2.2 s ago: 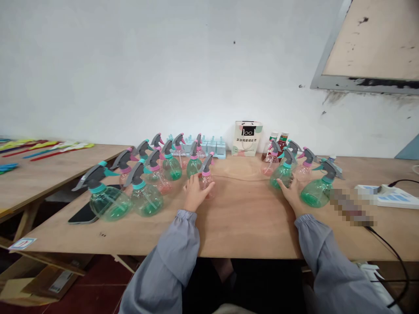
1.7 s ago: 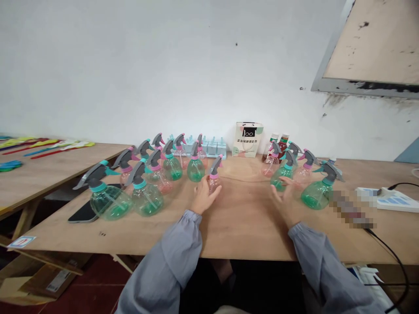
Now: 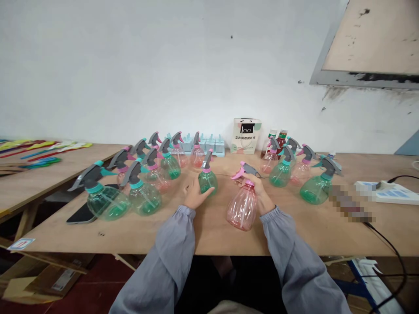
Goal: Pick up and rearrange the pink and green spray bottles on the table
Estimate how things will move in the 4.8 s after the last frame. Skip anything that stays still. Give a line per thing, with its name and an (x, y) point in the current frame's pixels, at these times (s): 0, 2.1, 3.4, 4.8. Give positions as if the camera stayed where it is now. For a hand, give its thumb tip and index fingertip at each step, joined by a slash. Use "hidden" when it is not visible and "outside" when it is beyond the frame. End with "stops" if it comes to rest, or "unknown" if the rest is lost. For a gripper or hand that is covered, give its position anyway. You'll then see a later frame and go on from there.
pink spray bottle: (243, 205) (295, 190) (293, 187) (293, 187)
green spray bottle with pink collar: (208, 180) (207, 180) (217, 184) (235, 198)
pink spray bottle: (197, 154) (197, 154) (197, 154) (200, 165)
left hand: (211, 187)/(200, 173) (212, 188)/(202, 172) (222, 194)/(210, 176) (203, 158)/(201, 156)
right hand: (241, 172)/(239, 174) (299, 167)/(301, 169) (253, 185)/(259, 176) (233, 179)/(231, 167)

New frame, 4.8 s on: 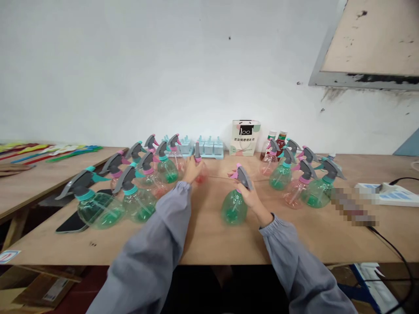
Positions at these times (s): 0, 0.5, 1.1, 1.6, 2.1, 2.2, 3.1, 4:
green spray bottle with pink collar: (235, 204) (234, 204) (233, 205) (232, 207) (233, 205) (233, 204) (249, 187) (251, 159)
pink spray bottle: (199, 169) (199, 194) stops
left hand: (202, 161)/(200, 159) (200, 185)/(197, 183) (202, 187)/(199, 183) stops
right hand: (233, 183)/(231, 171) (239, 176)/(240, 173) (240, 179)/(240, 174) (239, 179)/(240, 177) (241, 178)/(241, 178) (241, 177)/(241, 177) (240, 189)/(256, 174) (243, 162)/(258, 155)

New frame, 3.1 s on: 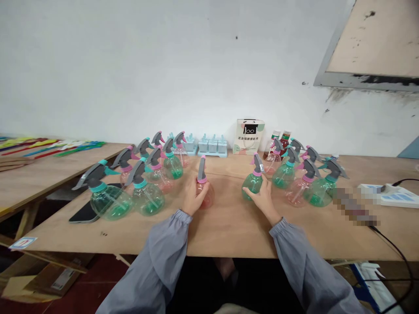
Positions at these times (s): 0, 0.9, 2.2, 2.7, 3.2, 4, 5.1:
green spray bottle with pink collar: (253, 185) (255, 157) stops
pink spray bottle: (204, 192) (205, 191) (226, 194) (229, 194) (225, 198) (226, 200) (260, 179)
green spray bottle with teal collar: (147, 195) (147, 195) (143, 190) (201, 185) (199, 181) stops
left hand: (207, 183)/(204, 179) (208, 185)/(205, 179) (151, 181)/(130, 181) (206, 183)/(197, 176) (205, 180)/(195, 172) stops
right hand: (243, 187)/(259, 173) (246, 160)/(261, 154) (224, 179)/(221, 167) (230, 171)/(230, 168) (230, 176)/(227, 174) (232, 176)/(228, 171) (261, 158)/(261, 161)

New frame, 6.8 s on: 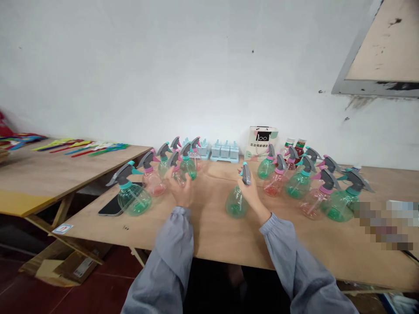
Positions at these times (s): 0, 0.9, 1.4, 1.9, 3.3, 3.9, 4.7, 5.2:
green spray bottle with teal collar: (238, 200) (241, 211) (241, 212) (238, 209) (287, 202) stops
pink spray bottle: (177, 177) (212, 185) (213, 185) (212, 185) (212, 185) (213, 186) (236, 200) (235, 202)
left hand: (188, 174)/(175, 165) (220, 191)/(208, 176) (220, 191)/(208, 175) (220, 191)/(209, 175) (220, 192)/(210, 175) (217, 187)/(212, 176) (218, 184)/(212, 177) (197, 162)/(188, 158)
right hand: (238, 179)/(240, 169) (247, 185)/(244, 182) (251, 185)/(249, 180) (248, 185)/(244, 178) (290, 179)/(291, 184) (290, 182)/(317, 173) (233, 179)/(232, 171) (242, 181)/(239, 175)

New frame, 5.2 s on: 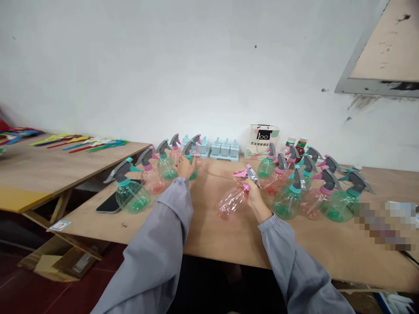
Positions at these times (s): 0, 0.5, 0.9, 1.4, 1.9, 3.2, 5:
pink spray bottle: (234, 201) (233, 214) (232, 208) (229, 207) hidden (246, 175) (247, 159)
green spray bottle with teal collar: (189, 167) (199, 188) (199, 188) (198, 187) (199, 187) (198, 187) (234, 197)
left hand: (196, 160)/(187, 156) (203, 181)/(194, 177) (203, 181)/(196, 172) (203, 180)/(196, 172) (203, 180)/(196, 172) (203, 180)/(195, 172) (204, 158)/(197, 154)
right hand: (242, 179)/(239, 174) (240, 185)/(237, 183) (243, 183)/(244, 178) (244, 183)/(244, 179) unknown

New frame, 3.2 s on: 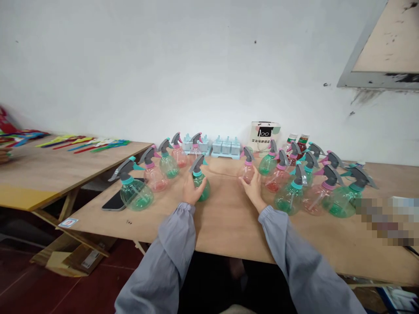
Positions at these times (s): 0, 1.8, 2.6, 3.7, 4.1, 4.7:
pink spray bottle: (248, 172) (248, 155) stops
green spray bottle with teal collar: (200, 185) (233, 190) (236, 191) (232, 190) (245, 178) (249, 175)
pink spray bottle: (195, 152) (199, 155) (205, 181) stops
left hand: (205, 178)/(197, 170) (206, 156)/(199, 152) (213, 184)/(202, 174) stops
right hand: (241, 177)/(253, 166) (231, 166)/(230, 165) (241, 167)/(238, 163) (238, 168)/(235, 163) (250, 161)/(251, 157) (250, 157)/(258, 149)

